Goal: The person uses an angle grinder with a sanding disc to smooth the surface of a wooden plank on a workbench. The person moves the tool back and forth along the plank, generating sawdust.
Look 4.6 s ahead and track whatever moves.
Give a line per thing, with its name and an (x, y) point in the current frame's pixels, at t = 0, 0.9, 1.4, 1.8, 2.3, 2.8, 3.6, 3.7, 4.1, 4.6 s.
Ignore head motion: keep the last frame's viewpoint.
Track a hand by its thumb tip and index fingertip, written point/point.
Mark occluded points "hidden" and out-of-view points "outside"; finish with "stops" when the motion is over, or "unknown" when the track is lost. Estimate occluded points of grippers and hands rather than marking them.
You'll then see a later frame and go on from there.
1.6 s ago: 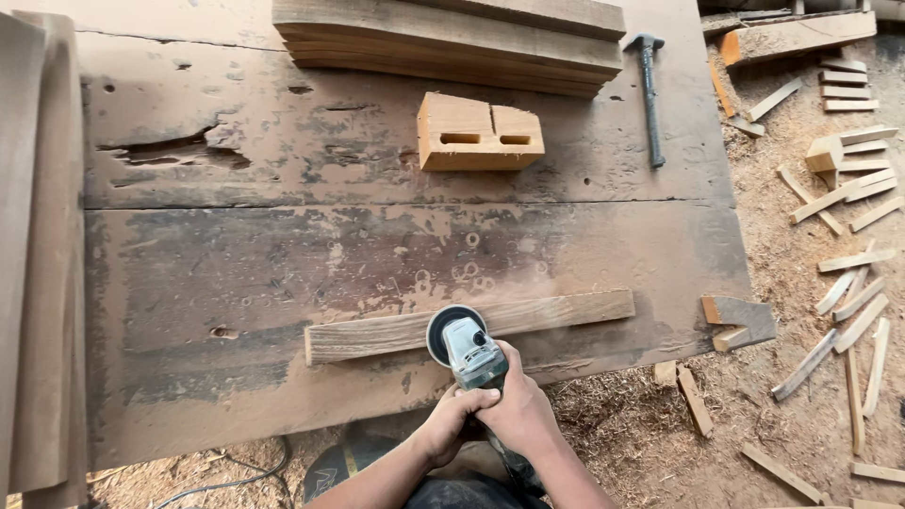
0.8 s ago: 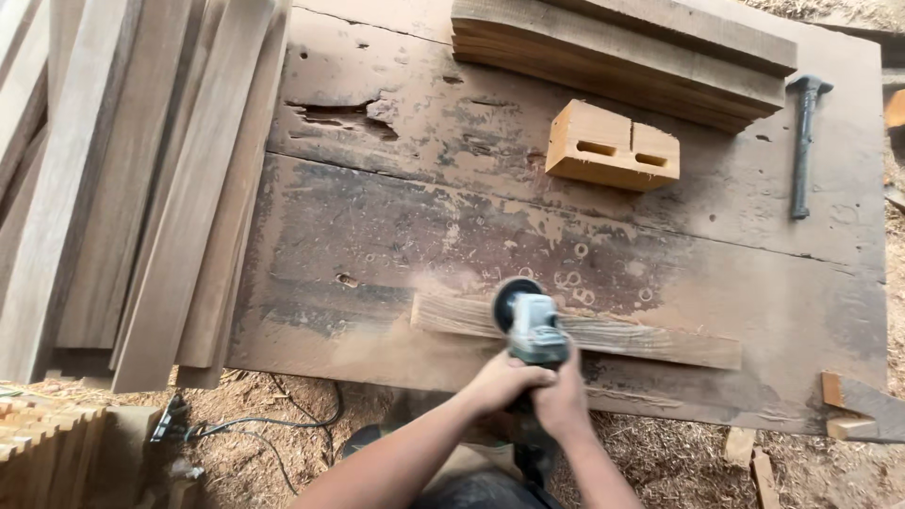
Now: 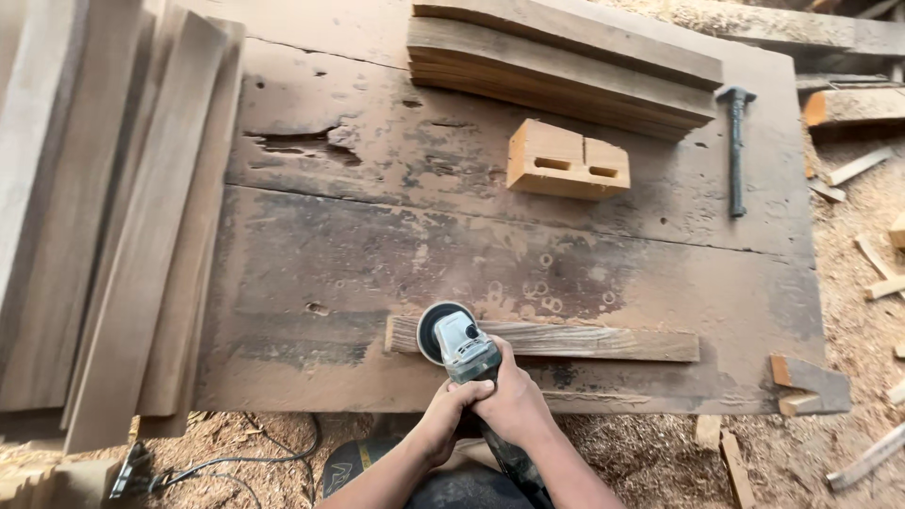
angle grinder with sanding disc: (471, 359) (609, 378) (630, 386) (482, 365) (456, 374) (450, 373) (480, 380) (497, 381) (570, 389) (639, 396)
left hand: (485, 384)/(493, 381) (617, 407)/(614, 417) (639, 413)/(622, 415) (498, 396)/(497, 378) (476, 404)/(479, 390) (468, 401)/(467, 385) (496, 409)/(500, 397) (510, 411)/(515, 400) (581, 419)/(582, 413) (656, 428)/(645, 435)
right hand: (468, 391)/(493, 334) (600, 406)/(632, 363) (616, 410)/(639, 384) (476, 392)/(502, 344) (443, 406)/(477, 349) (435, 406)/(465, 345) (470, 414)/(502, 353) (488, 414)/(518, 356) (566, 424)/(595, 369) (631, 427)/(662, 394)

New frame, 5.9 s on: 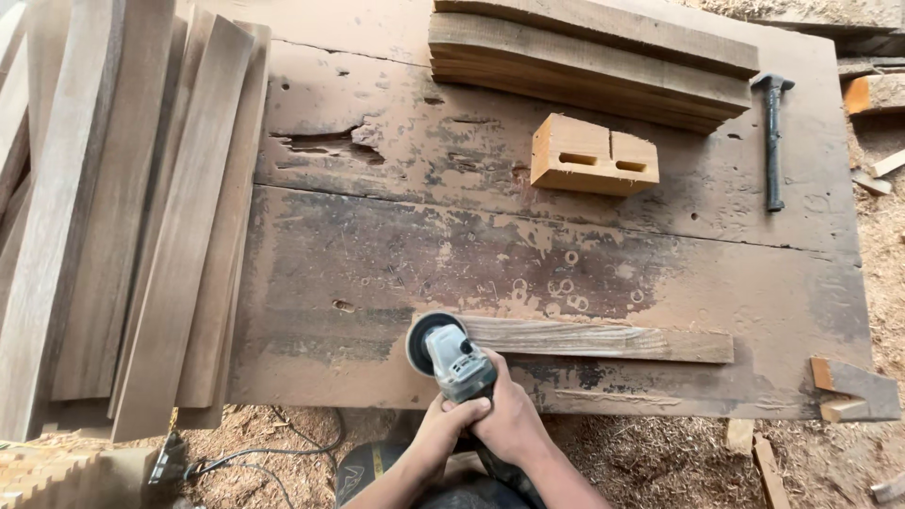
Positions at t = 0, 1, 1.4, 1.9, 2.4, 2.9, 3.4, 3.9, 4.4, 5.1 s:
angle grinder with sanding disc: (465, 373) (592, 385) (655, 384) (569, 358) (466, 364) (475, 357) (536, 361) (609, 369) (688, 388) (449, 362)
left hand: (484, 399)/(485, 387) (602, 414)/(602, 412) (667, 413)/(663, 419) (585, 393)/(581, 384) (485, 386)/(486, 375) (491, 387)/(495, 379) (542, 389)/(549, 389) (617, 397)/(620, 401) (697, 411)/(681, 422) (471, 387)/(467, 369)
right hand: (453, 403)/(481, 347) (587, 416)/(619, 367) (647, 421)/(682, 379) (567, 392)/(589, 350) (452, 391)/(479, 338) (463, 389)/(492, 333) (529, 395)/(562, 341) (604, 399)/(637, 353) (665, 410)/(701, 383) (439, 390)/(464, 336)

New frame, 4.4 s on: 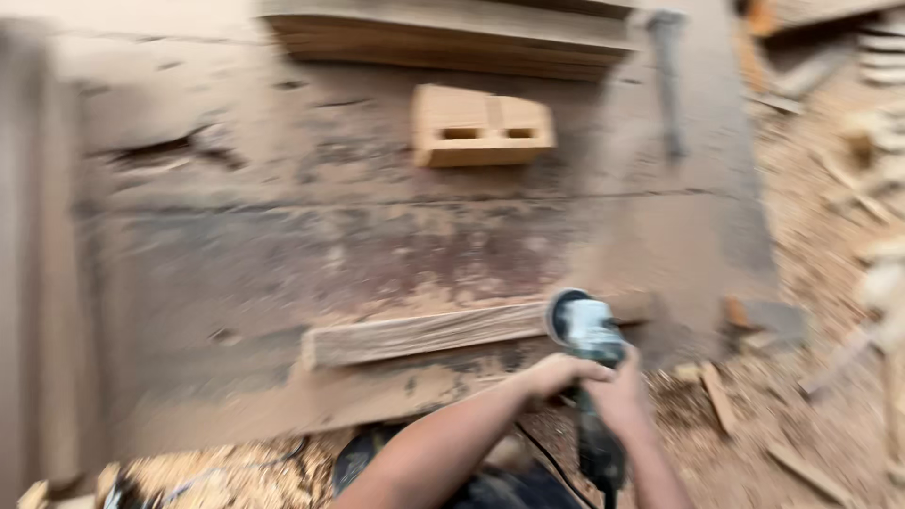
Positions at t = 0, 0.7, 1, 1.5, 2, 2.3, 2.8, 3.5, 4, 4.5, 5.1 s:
angle grinder with sanding disc: (597, 348) (336, 380) (361, 374) (373, 386) (440, 375) (490, 372) (571, 360) (400, 367) (383, 376) (392, 369) (541, 355)
left hand: (603, 373)/(595, 382) (363, 402)/(366, 378) (377, 404)/(388, 386) (394, 411)/(407, 395) (452, 405)/(461, 388) (503, 402)/(509, 390) (581, 389)/(582, 390) (415, 399)/(417, 375) (398, 405)/(409, 391) (409, 397)/(423, 385) (549, 390)/(546, 388)
right hand: (577, 374)/(610, 340) (320, 418)/(345, 350) (342, 413)/(376, 349) (358, 426)/(389, 352) (431, 415)/(460, 347) (484, 411)/(513, 347) (564, 394)/(598, 343) (398, 402)/(417, 345) (371, 418)/(396, 351) (392, 411)/(412, 340) (530, 373)/(557, 329)

